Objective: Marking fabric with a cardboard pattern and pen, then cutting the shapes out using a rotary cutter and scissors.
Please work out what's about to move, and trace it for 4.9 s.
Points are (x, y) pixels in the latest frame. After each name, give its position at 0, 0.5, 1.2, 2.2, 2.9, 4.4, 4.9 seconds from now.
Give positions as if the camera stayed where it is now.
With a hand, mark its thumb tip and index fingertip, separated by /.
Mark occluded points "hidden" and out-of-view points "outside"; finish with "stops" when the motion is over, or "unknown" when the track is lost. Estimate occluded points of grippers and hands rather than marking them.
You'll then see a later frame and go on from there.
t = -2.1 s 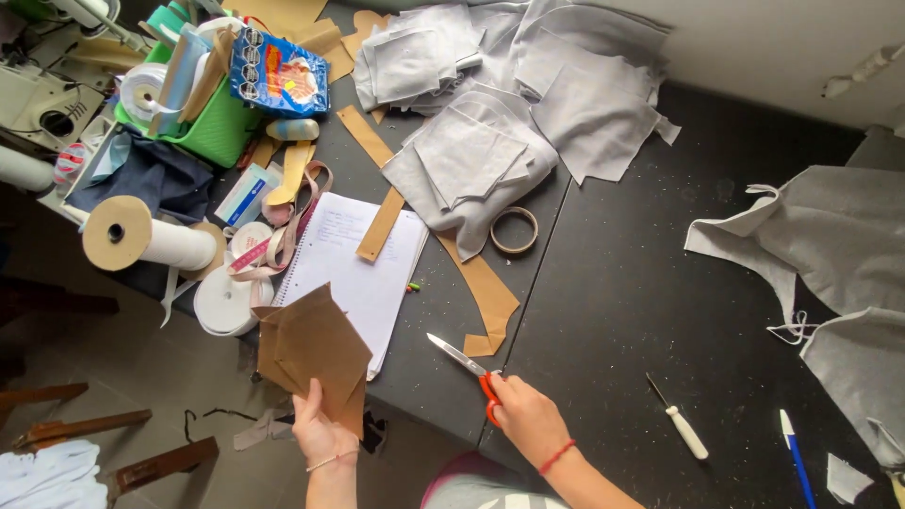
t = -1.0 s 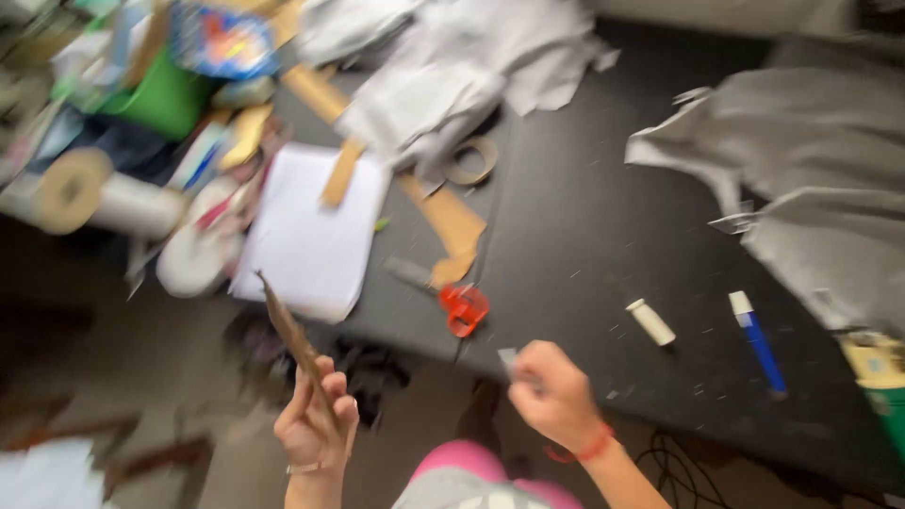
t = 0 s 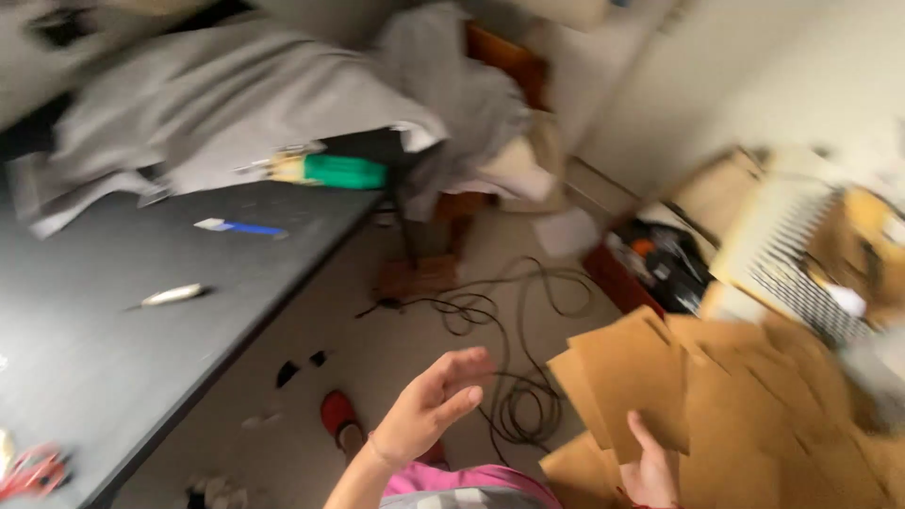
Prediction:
stack of brown cardboard pattern pieces: (629, 379) (712, 397) hidden hidden hidden hidden hidden
green electric rotary cutter: (328, 170) (328, 170) (305, 164) (54, 211) outside stops
blue and white pen: (240, 228) (240, 228) (240, 228) (240, 228) (235, 245) hidden hidden
large gray fabric sheet: (226, 106) (226, 106) (226, 106) (226, 106) (226, 106) (233, 30) (135, 124)
left hand: (476, 397)/(479, 358) (522, 413)/(524, 387) (177, 384)/(179, 371) (39, 322)/(44, 306) (91, 196)/(90, 190) outside outside
right hand: (629, 414)/(642, 396) (576, 463)/(571, 454) (315, 190)/(310, 149) (138, 275)/(138, 239) (242, 246)/(242, 239) unknown

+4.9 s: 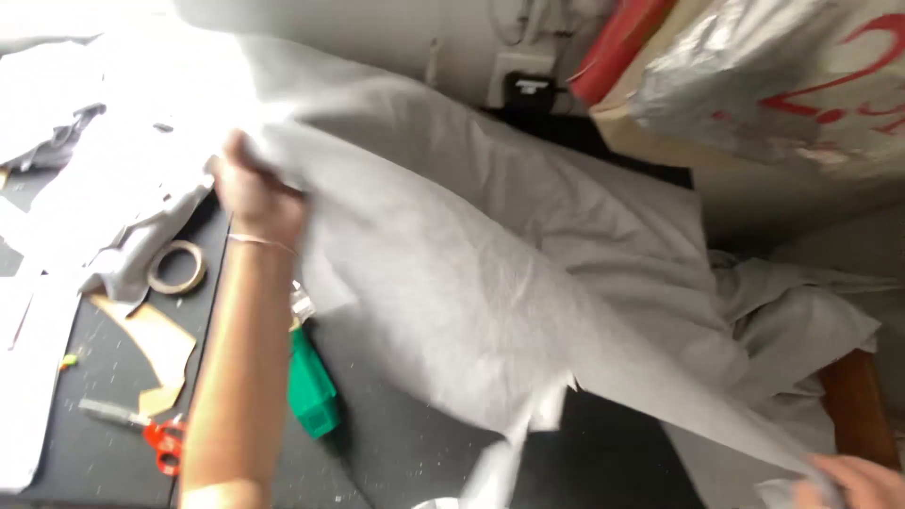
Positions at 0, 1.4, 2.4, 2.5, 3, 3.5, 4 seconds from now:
green electric rotary cutter: (308, 375) (308, 375) (308, 375) (308, 375) (308, 375) (308, 375) (229, 357)
blue and white pen: hidden hidden (707, 223) (702, 255) (587, 336) (449, 435) (463, 424)
large gray fabric sheet: (495, 262) hidden (513, 282) (510, 282) (520, 274) (520, 274) (504, 286)
left hand: (241, 127)/(276, 102) (318, 379)/(300, 347) (377, 182)/(370, 169) (366, 175)/(367, 170) (444, 402)/(449, 373) (339, 395)/(342, 368) (274, 360)/(279, 337)

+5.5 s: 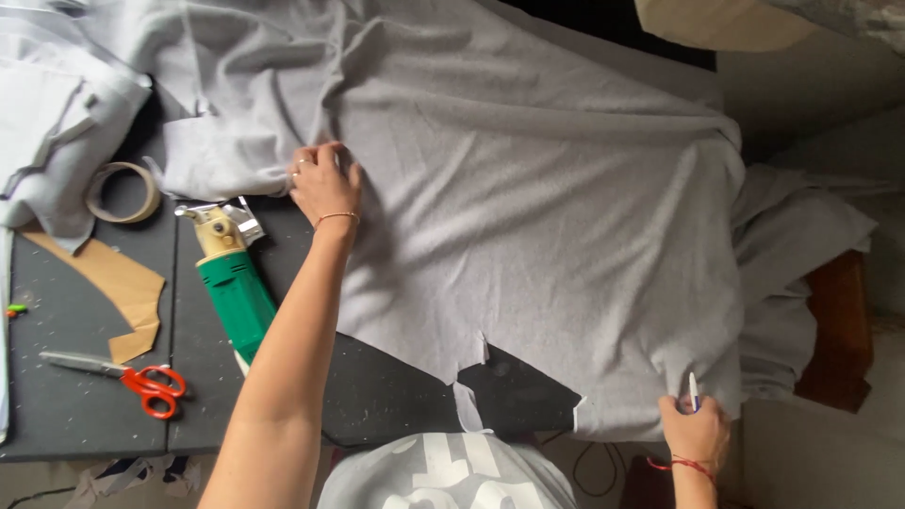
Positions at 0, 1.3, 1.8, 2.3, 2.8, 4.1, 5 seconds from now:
blue and white pen: (693, 399) (632, 340) (394, 323) (393, 320) (563, 322) (680, 331) (479, 312)
long curved cardboard pattern strip: (92, 262) (92, 262) (92, 262) outside (519, 347) (537, 336) (547, 337)
left hand: (354, 169)/(339, 153) (478, 321)/(472, 277) (142, 293)/(123, 279) (64, 259)/(57, 267) (414, 387)/(437, 374) (347, 308)/(347, 300) (432, 343)/(424, 340)
right hand: (670, 405)/(689, 410) (632, 322)/(602, 310) (376, 330)/(368, 296) (375, 324)/(371, 292) (544, 326)/(530, 280) (637, 303)/(683, 296) (456, 328)/(467, 308)

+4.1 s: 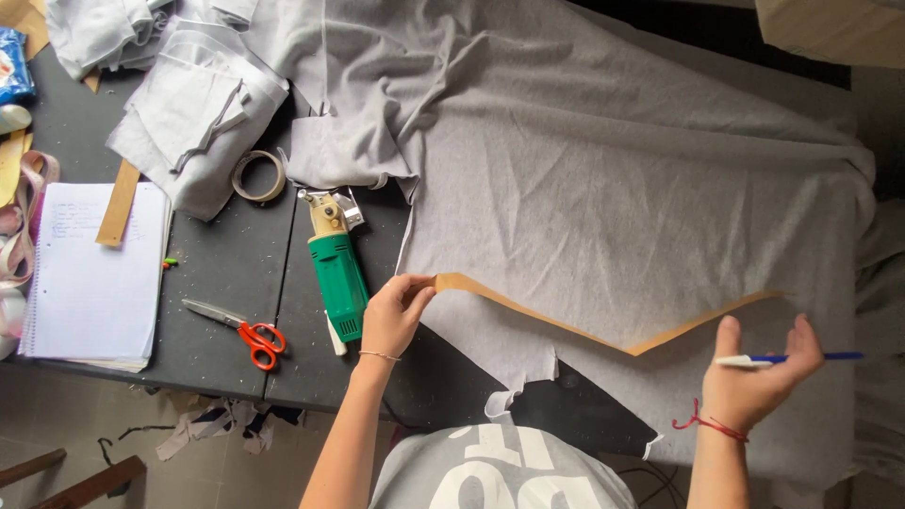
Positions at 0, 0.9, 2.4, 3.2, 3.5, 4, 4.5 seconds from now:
blue and white pen: (785, 359) (560, 309) (780, 398) (716, 356) (730, 352) (722, 345) (722, 344)
long curved cardboard pattern strip: (615, 344) (630, 341) (594, 300) (570, 321) (577, 330) (571, 326) (569, 326)
left hand: (431, 292)/(431, 284) (515, 327)/(507, 324) (404, 268)/(415, 261) (408, 284)/(410, 276) (406, 290)/(407, 285) (395, 283)/(397, 271) (399, 277)/(401, 268)
right hand: (734, 323)/(793, 321) (534, 322)/(549, 303) (762, 371)/(798, 384) (684, 357)/(707, 353) (706, 353)/(715, 354) (704, 346)/(706, 346) (708, 346)/(707, 342)

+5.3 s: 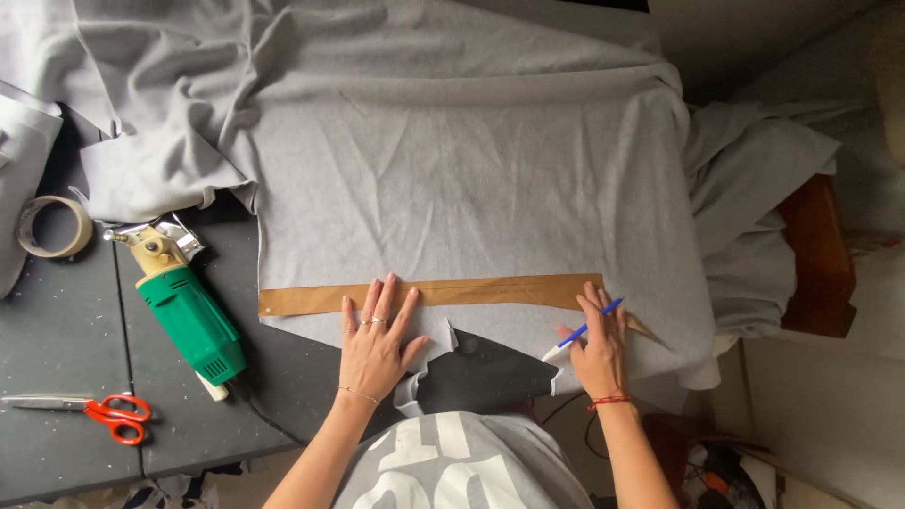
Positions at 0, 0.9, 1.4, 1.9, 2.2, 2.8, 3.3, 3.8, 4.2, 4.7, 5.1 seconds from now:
blue and white pen: (583, 329) (638, 331) (635, 317) (637, 316) (635, 316) (656, 323) (666, 320) (664, 319) (661, 317) (663, 317) (579, 290)
left hand: (429, 338)/(419, 291) (423, 348)/(413, 303) (422, 344)/(409, 299) (418, 344)/(405, 297) (417, 340)/(409, 296) (391, 332)/(392, 306) (377, 345)/(350, 306) (378, 348)/(348, 305) stops
right hand: (559, 325)/(579, 300) (625, 323)/(626, 319) (625, 319)/(623, 314) (624, 319)/(623, 314) (623, 316)/(625, 308) (634, 325)/(648, 318) (644, 318)/(657, 316) (645, 318)/(655, 313) (641, 315)/(653, 312) (643, 312)/(659, 309) (557, 272)/(557, 251)

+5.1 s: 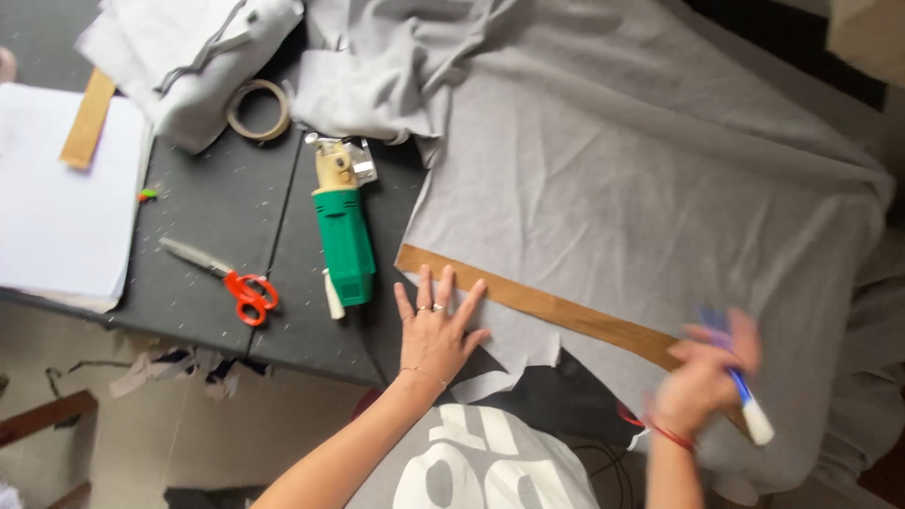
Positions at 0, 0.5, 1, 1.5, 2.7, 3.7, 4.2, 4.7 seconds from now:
blue and white pen: (737, 378) (459, 255) (628, 330) (742, 377) (794, 452) outside (789, 435) (827, 472)
left hand: (487, 334)/(483, 284) (482, 335)/(474, 284) (488, 342)/(480, 280) (608, 371)/(623, 354) (706, 465)/(741, 422) (711, 471)/(750, 416) (689, 441)/(721, 387) (695, 396)/(702, 385)
right hand: (720, 351)/(723, 329) (426, 248)/(425, 241) (596, 317)/(597, 310) (706, 358)/(708, 353) (769, 422)/(772, 415) (813, 479)/(817, 477) (755, 420)/(754, 413) (779, 456)/(781, 454)

